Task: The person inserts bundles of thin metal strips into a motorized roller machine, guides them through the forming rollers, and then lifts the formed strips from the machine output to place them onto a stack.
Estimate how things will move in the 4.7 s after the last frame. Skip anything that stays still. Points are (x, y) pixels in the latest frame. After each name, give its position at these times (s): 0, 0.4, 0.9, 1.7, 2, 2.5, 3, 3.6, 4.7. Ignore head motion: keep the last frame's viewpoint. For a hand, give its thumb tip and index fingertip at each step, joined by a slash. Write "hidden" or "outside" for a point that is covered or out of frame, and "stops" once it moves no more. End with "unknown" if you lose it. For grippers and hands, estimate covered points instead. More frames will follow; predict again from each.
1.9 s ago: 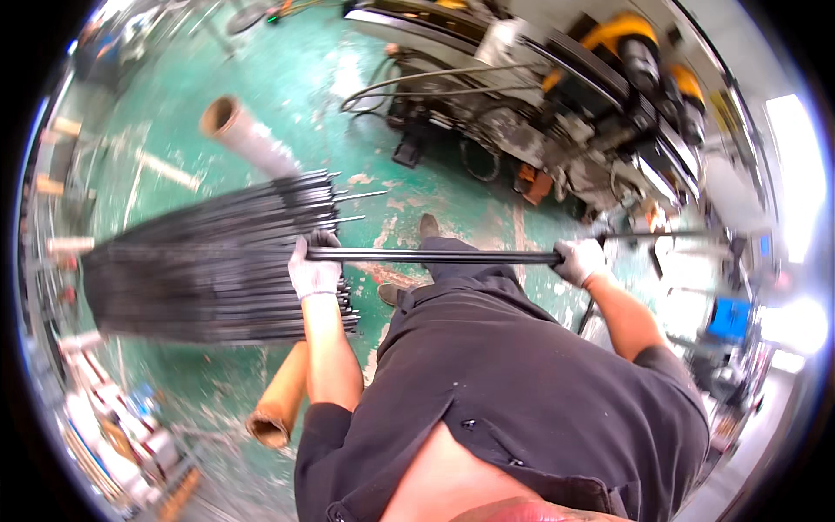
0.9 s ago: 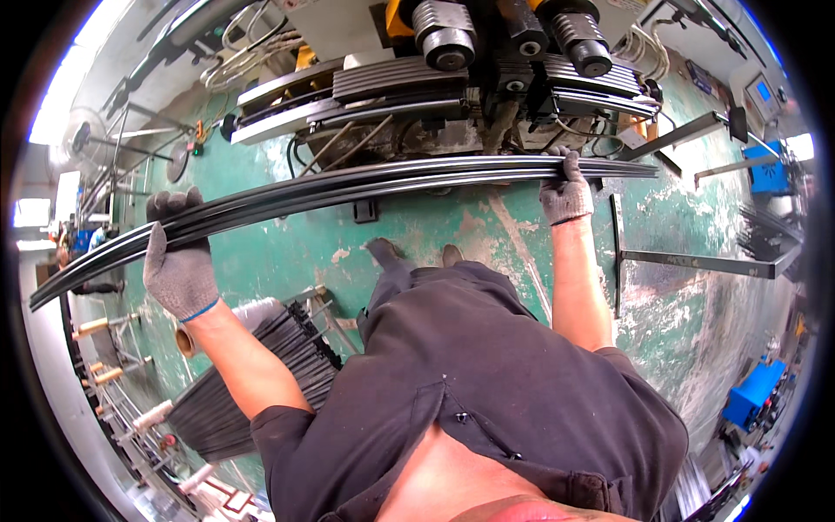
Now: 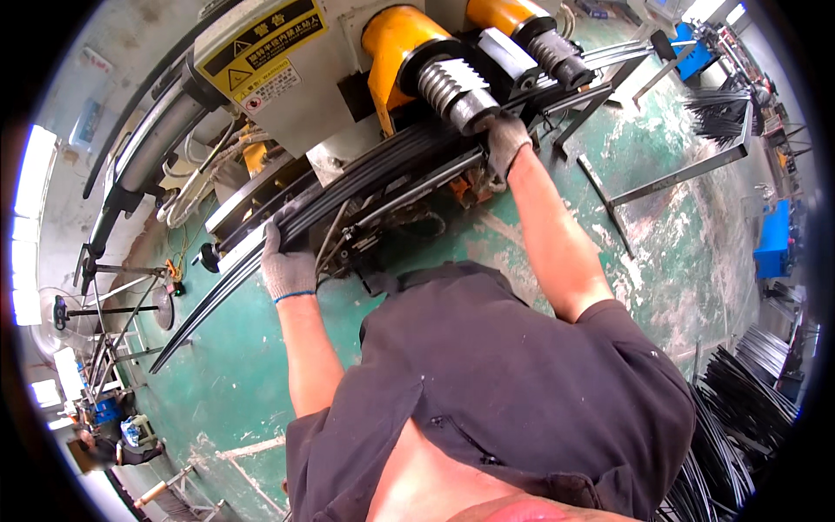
bundle of thin black metal strips: (415, 146) (433, 144) (429, 146) (420, 145) (423, 148) (429, 154) (459, 129) stops
left hand: (267, 225)/(280, 210) (230, 252)/(239, 238) (239, 253)/(247, 234) (248, 252)/(258, 227) (183, 335)/(188, 315) (173, 348)/(181, 331) (209, 345)/(220, 333) (356, 224)/(364, 211) (365, 268)/(371, 255)
right hand: (480, 122)/(472, 113) (490, 122)/(481, 124) (510, 148)/(502, 154) (505, 181)/(500, 183) (527, 214)/(525, 216) (532, 239)/(530, 245) (513, 222)/(514, 228) (541, 188)/(543, 196) (517, 213)/(522, 214)

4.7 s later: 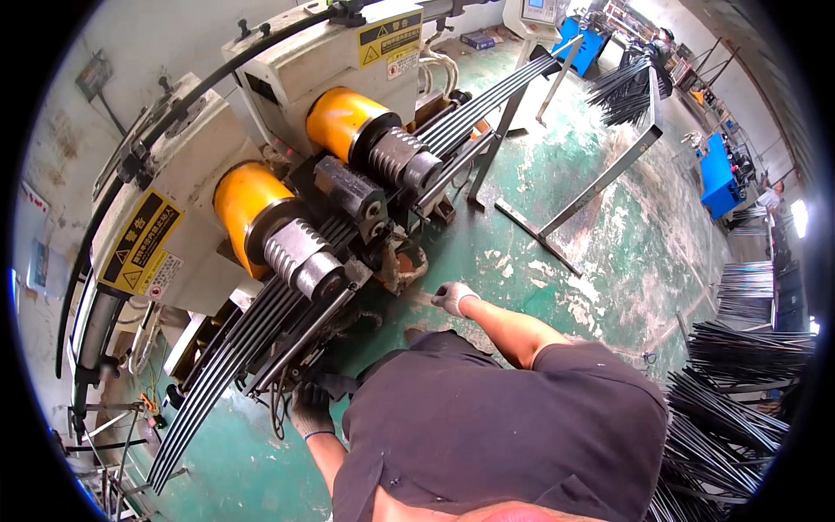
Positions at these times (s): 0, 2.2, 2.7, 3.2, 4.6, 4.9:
bundle of thin black metal strips: (339, 230) (356, 233) (349, 234) (354, 232) (344, 240) (389, 257)
right hand: (433, 302)/(440, 298) (316, 226)/(300, 232) (316, 228)/(300, 229) (316, 246)/(312, 236) (319, 242)/(315, 243) (364, 259)/(348, 264)

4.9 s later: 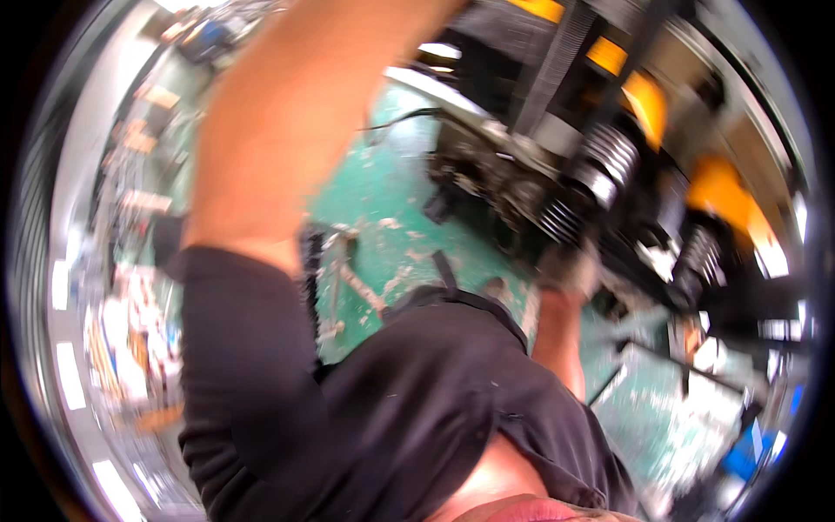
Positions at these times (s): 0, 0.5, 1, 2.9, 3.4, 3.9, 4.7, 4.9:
bundle of thin black metal strips: (603, 258) (518, 251) (220, 302) outside outside hidden hidden hidden
left hand: outside (164, 170)/(166, 155) (152, 447)/(149, 441) unknown
right hand: (595, 232)/(587, 216) (546, 226)/(545, 220) (230, 197)/(234, 189) unknown

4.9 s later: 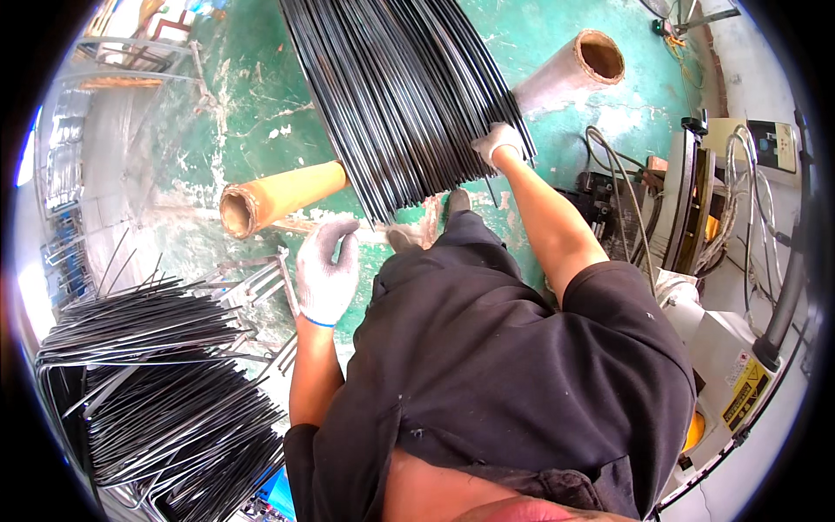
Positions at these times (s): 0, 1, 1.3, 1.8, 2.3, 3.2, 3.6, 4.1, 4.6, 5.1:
bundle of thin black metal strips: hidden (453, 155) (458, 226) (535, 293) (607, 359) (630, 370) (637, 370) (645, 394) (643, 376) (652, 401)
left hand: (348, 235)/(351, 227) (437, 126)/(449, 139) (476, 187)/(481, 201) (626, 327)/(629, 324) (725, 331)/(728, 328) (707, 309)/(704, 317) (726, 256)/(724, 266) (724, 258)/(724, 267) (711, 315)/(706, 322) (732, 219)/(733, 232)
right hand: (475, 144)/(492, 130) (476, 344)/(493, 350) (491, 421)/(492, 425) (522, 444)/(531, 436) (570, 456)/(573, 451) (627, 411)/(625, 408) (626, 411)/(625, 407) (607, 430)/(604, 419) (592, 414)/(590, 405) (576, 402)/(574, 397)

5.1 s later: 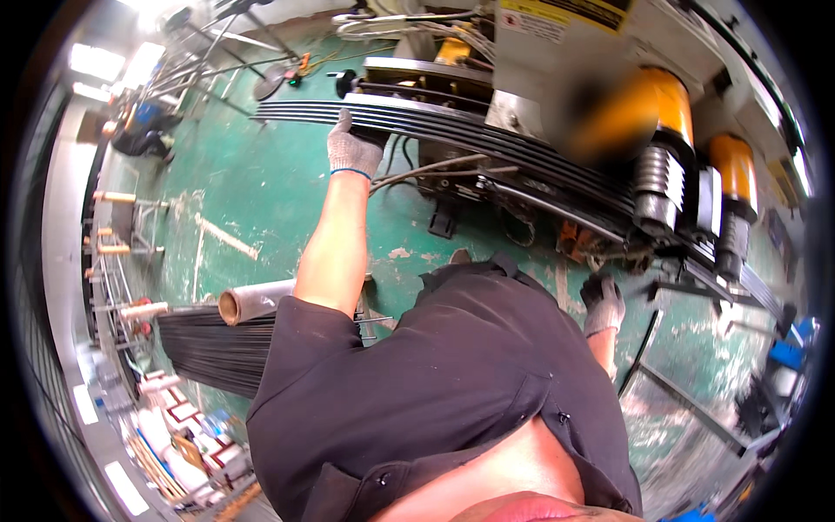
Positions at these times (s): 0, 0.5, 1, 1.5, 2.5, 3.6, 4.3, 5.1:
bundle of thin black metal strips: (600, 183) (584, 177) (576, 177) (615, 195) (622, 203) stops
left hand: (343, 110)/(363, 96) (248, 121)/(261, 118) (246, 116)/(262, 113) (252, 105)/(271, 97) (401, 171)/(421, 173) (453, 243)/(464, 239) (453, 224)/(467, 224) (406, 153)/(433, 156)
right hand: (609, 276)/(605, 275) (606, 312)/(603, 316) (592, 306)/(590, 309) (573, 327)/(571, 331) (595, 323)/(593, 328) (602, 326)/(600, 329) (584, 339)/(584, 344) (607, 273)/(604, 269)

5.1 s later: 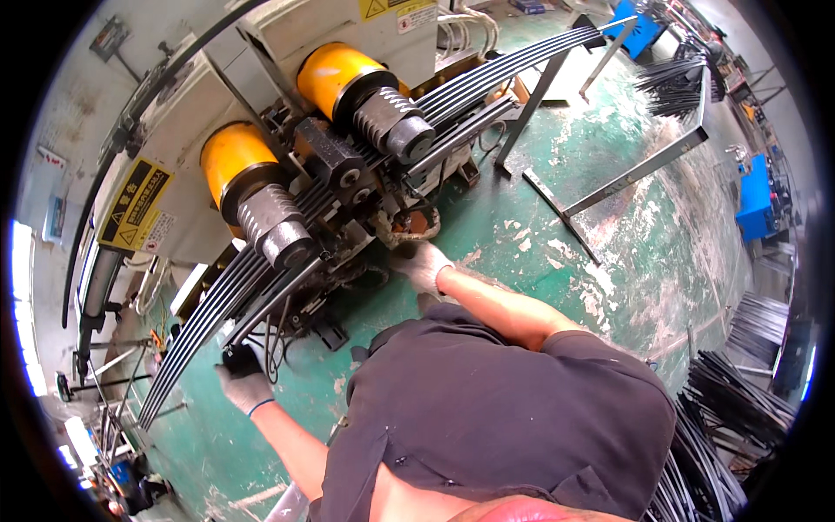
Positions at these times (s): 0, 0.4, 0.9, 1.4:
bundle of thin black metal strips: (320, 196) (323, 192) (327, 184) (344, 192)
left hand: (218, 365)/(228, 349) (168, 355)/(174, 335) (105, 366)/(110, 342) (37, 267)/(36, 230)
right hand: (391, 264)/(393, 260) (356, 241)/(360, 225) (327, 206)/(322, 202) (301, 175)/(296, 181)

